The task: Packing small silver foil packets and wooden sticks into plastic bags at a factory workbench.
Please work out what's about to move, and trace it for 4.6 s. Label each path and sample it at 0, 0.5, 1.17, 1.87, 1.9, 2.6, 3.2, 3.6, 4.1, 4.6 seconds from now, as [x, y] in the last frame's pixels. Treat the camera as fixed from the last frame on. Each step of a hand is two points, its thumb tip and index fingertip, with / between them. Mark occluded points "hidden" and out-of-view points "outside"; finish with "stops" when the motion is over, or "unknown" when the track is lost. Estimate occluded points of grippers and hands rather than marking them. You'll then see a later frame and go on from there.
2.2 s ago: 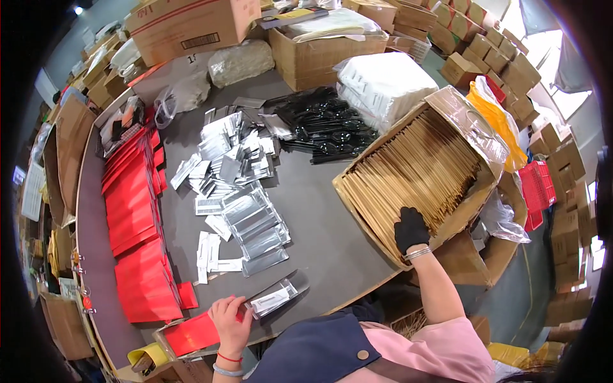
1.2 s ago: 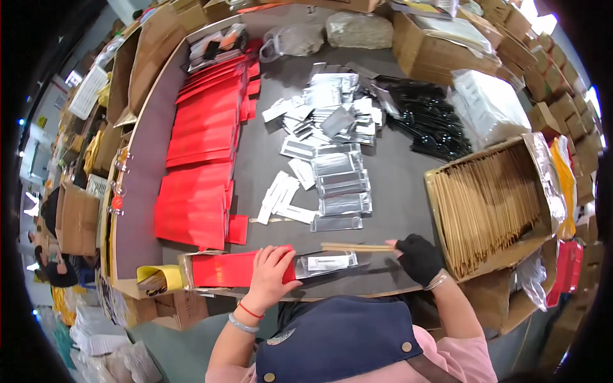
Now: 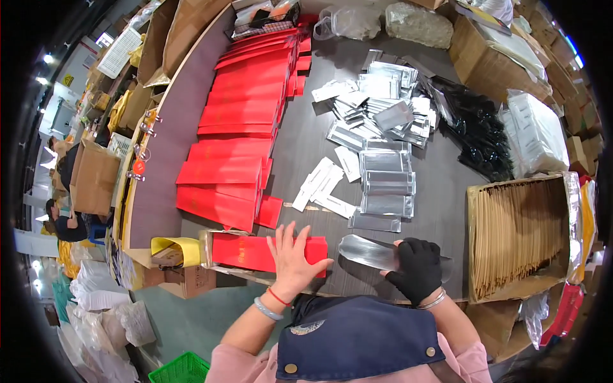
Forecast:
curved metal guide strip: [388, 257] [341, 257] [370, 261] [370, 261] [370, 261] [379, 248] [378, 263] [356, 258] stops
red paper sleeve: [263, 253] [267, 250] [257, 253] [267, 253] [266, 253] [259, 232] [216, 192] stops
red paper sleeve: hidden hidden hidden hidden hidden hidden [261, 254] [220, 172] stops
small white packet: hidden hidden [384, 180] [357, 264] [357, 264] hidden hidden hidden hidden hidden
small white packet: hidden hidden hidden hidden hidden [311, 185] [311, 185] [317, 177] [376, 179] [364, 232]
left hand: [322, 257]/[304, 230] [328, 244]/[309, 214] [368, 190]/[369, 176] [331, 274]/[333, 245] [329, 276]/[331, 246] [314, 248]/[320, 242] [327, 260]/[300, 228] [317, 195]/[306, 180] [364, 194]/[363, 178] [356, 244]/[355, 231]
right hand: [386, 274]/[398, 246] [339, 276]/[344, 244] [490, 261]/[496, 256] [415, 266]/[409, 255] [409, 265]/[402, 255] [387, 267]/[399, 238] [372, 279]/[384, 250] [415, 249]/[425, 230] [498, 260]/[504, 255] [509, 259]/[511, 252]

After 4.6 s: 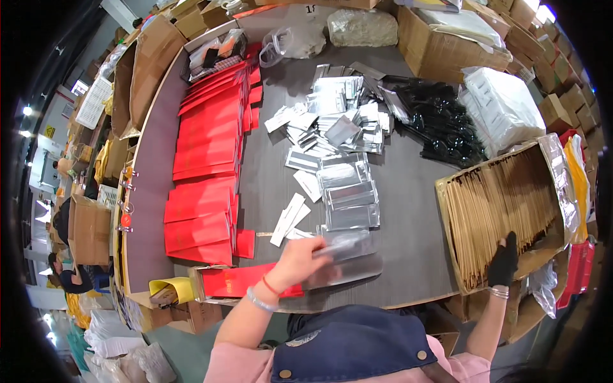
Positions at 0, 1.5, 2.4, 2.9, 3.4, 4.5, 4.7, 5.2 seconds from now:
red paper sleeve: hidden [244, 282] [241, 281] [241, 281] [241, 281] [247, 282] [256, 282] [260, 279]
pair of wooden chopsticks: hidden hidden hidden hidden [485, 194] [342, 270] [341, 266] hidden
small white packet: hidden [288, 219] [305, 208] [359, 218] hidden hidden hidden hidden
silver foil packet: hidden hidden hidden [354, 196] [344, 231] [332, 271] [332, 271] hidden
left hand: [330, 260]/[326, 249] [308, 281]/[277, 254] [297, 217]/[295, 216] [339, 206]/[339, 193] [333, 239]/[329, 230] [309, 293]/[304, 266] [320, 290]/[316, 259] [315, 278]/[329, 263]
right hand: [497, 241]/[498, 234] [360, 287]/[362, 257] [492, 240]/[500, 233] [491, 241]/[495, 236] [491, 231]/[496, 223] [377, 269]/[372, 262] [373, 262]/[370, 254] [352, 280]/[351, 252]

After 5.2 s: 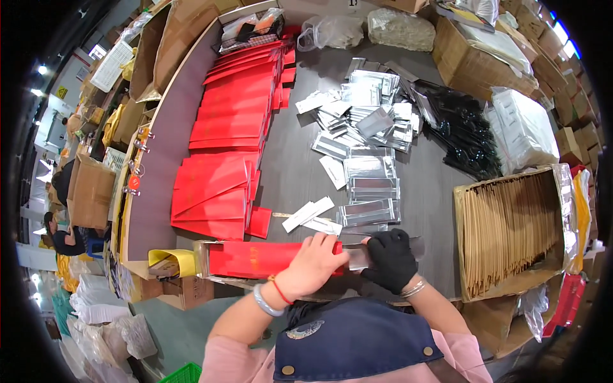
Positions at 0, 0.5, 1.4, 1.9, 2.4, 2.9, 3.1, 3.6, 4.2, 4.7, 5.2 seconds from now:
curved metal guide strip: [361, 257] [389, 243] [332, 268] [375, 260] [331, 263] [350, 263] [350, 263] [350, 263] [350, 263] [352, 259] [367, 262]
red paper sleeve: [272, 259] [212, 174] [212, 174] [212, 174] [212, 174] [212, 174] [212, 174] [212, 174] [212, 174] [212, 174] hidden
red paper sleeve: hidden [255, 261] [258, 260] [258, 263] [260, 257] [279, 261] [279, 261] [279, 261] [267, 262] [256, 258] [211, 170]
pair of wooden chopsticks: hidden hidden hidden hidden hidden hidden hidden [433, 225] [346, 261] hidden hidden
small white packet: hidden [309, 213] [309, 213] [309, 213] [309, 213] [307, 188] [371, 143] hidden hidden hidden hidden
silver foil packet: [374, 123] [374, 123] [374, 123] [374, 123] [374, 123] [374, 123] [373, 123] [363, 250] [347, 263] hidden hidden
left hand: [328, 265]/[345, 252] [321, 264]/[304, 235] [320, 260]/[302, 244] [318, 266]/[301, 258] [315, 264]/[297, 242] [301, 194]/[301, 191] [354, 143]/[357, 139] [351, 252]/[361, 241] [329, 282]/[332, 251] [314, 267]/[322, 259] [317, 269]/[291, 240]
right hand: [364, 272]/[368, 243] [389, 263]/[404, 236] [343, 284]/[343, 252] [390, 277]/[396, 249] [345, 279]/[347, 249] [495, 255]/[504, 250] [493, 254]/[498, 251] [463, 249]/[465, 239] [374, 265]/[370, 255] [362, 273]/[369, 245] [370, 280]/[378, 252]

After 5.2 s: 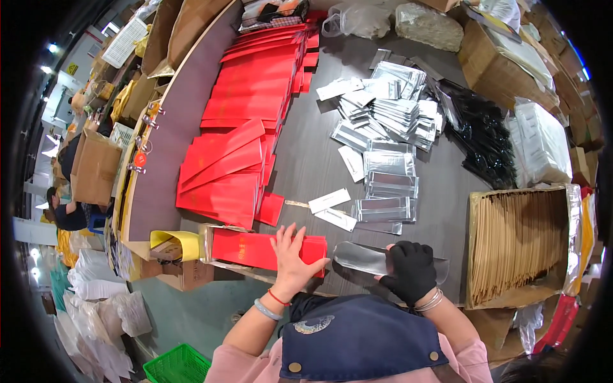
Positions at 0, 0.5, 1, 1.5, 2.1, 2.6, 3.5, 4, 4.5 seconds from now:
curved metal guide strip: [381, 261] [368, 261] [368, 261] [368, 261] [400, 252] [389, 245] [357, 260] stops
red paper sleeve: [263, 251] [257, 250] [257, 250] [264, 248] [268, 251] [216, 206] stops
small white packet: [329, 200] [334, 199] [371, 211] [358, 259] hidden hidden hidden hidden hidden
small white packet: [336, 218] [336, 218] [336, 218] [336, 218] [336, 218] [336, 218] [340, 218] [395, 214] [375, 256]
silver foil packet: [383, 210] [383, 210] [387, 209] [369, 257] hidden hidden hidden hidden hidden
silver foil packet: hidden hidden hidden hidden hidden [391, 209] [391, 209] [394, 209] [373, 257]
left hand: [326, 262]/[302, 230] [326, 213]/[321, 201] [363, 215]/[367, 201] [344, 270]/[346, 248] [353, 263]/[359, 238] [281, 210]/[277, 198] [330, 221]/[331, 204] [375, 219]/[381, 203] [351, 261]/[354, 245]
right hand: [379, 279]/[391, 250] [392, 257]/[401, 236] [496, 261]/[499, 262] [433, 260]/[430, 253] [361, 265]/[368, 251] [388, 266]/[403, 240] [417, 252]/[430, 232] [493, 264]/[498, 261] [453, 257]/[452, 248]

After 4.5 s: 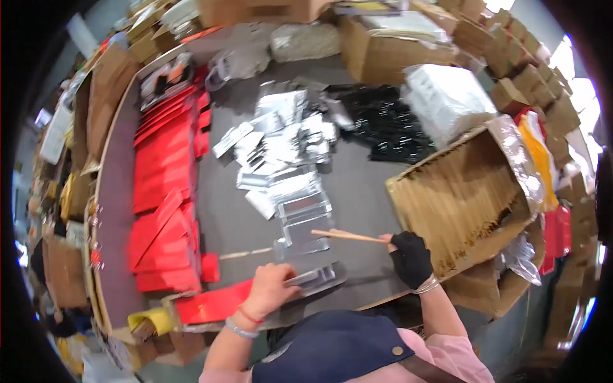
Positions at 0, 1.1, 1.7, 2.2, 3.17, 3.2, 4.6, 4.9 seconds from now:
curved metal guide strip: [318, 282] [349, 256] [334, 269] [292, 286] [314, 280] [314, 280] [306, 274] [321, 254]
red paper sleeve: [218, 304] [225, 298] [158, 254] [158, 254] [158, 254] [158, 254] [158, 254] hidden
red paper sleeve: hidden hidden [214, 305] [221, 299] [217, 302] [217, 302] [234, 299] [180, 257]
small white packet: hidden hidden [262, 202] [262, 202] [251, 241] stops
left hand: [297, 288]/[293, 273] [294, 290]/[301, 269] [260, 288]/[241, 269] [276, 290]/[248, 268] [296, 245]/[293, 235] [302, 242]/[299, 231] [291, 292]/[296, 271] [232, 272]/[234, 260]
right hand: [391, 248]/[387, 240] [309, 291]/[309, 270] [328, 287]/[329, 260] [291, 307]/[284, 277] [455, 233]/[458, 229] [455, 234]/[459, 230] [307, 290]/[305, 269] [335, 274]/[338, 245]

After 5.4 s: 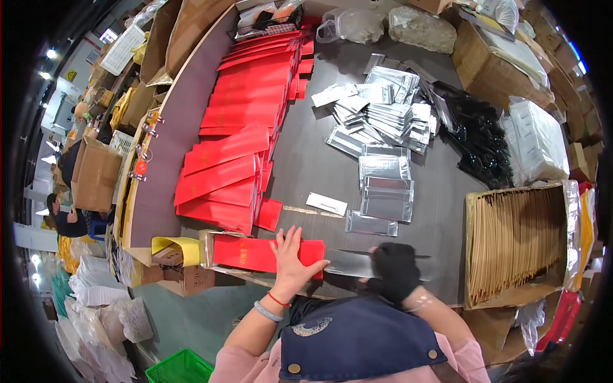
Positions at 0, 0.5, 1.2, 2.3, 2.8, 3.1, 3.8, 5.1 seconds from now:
curved metal guide strip: [364, 264] [369, 264] [369, 264] [369, 264] [369, 264] [368, 257] [401, 249] [403, 243]
red paper sleeve: [263, 255] [285, 263] [285, 263] [286, 256] [282, 262] [287, 262] [219, 173] [235, 144]
pair of wooden chopsticks: hidden hidden [517, 230] [383, 245] [369, 256] hidden hidden hidden
small white packet: [327, 204] [333, 209] [383, 210] [365, 257] [357, 256] hidden hidden hidden
silver foil packet: hidden [385, 209] [387, 212] [366, 260] [361, 260] hidden hidden hidden
bunch of silver foil packets: hidden hidden hidden [347, 142] [347, 142] [347, 142] [347, 142] [374, 150]
left hand: [326, 263]/[300, 232] [322, 213]/[324, 202] [372, 218]/[376, 201] [347, 269]/[348, 252] [343, 276]/[347, 243] [345, 273]/[356, 244] [258, 217]/[223, 172] [353, 151]/[367, 132]
right hand: [359, 282]/[367, 254] [481, 254]/[490, 248] [506, 267]/[510, 263] [417, 261]/[414, 250] [390, 259]/[391, 252] [365, 270]/[372, 239] [399, 268]/[417, 244] [394, 268]/[413, 245]

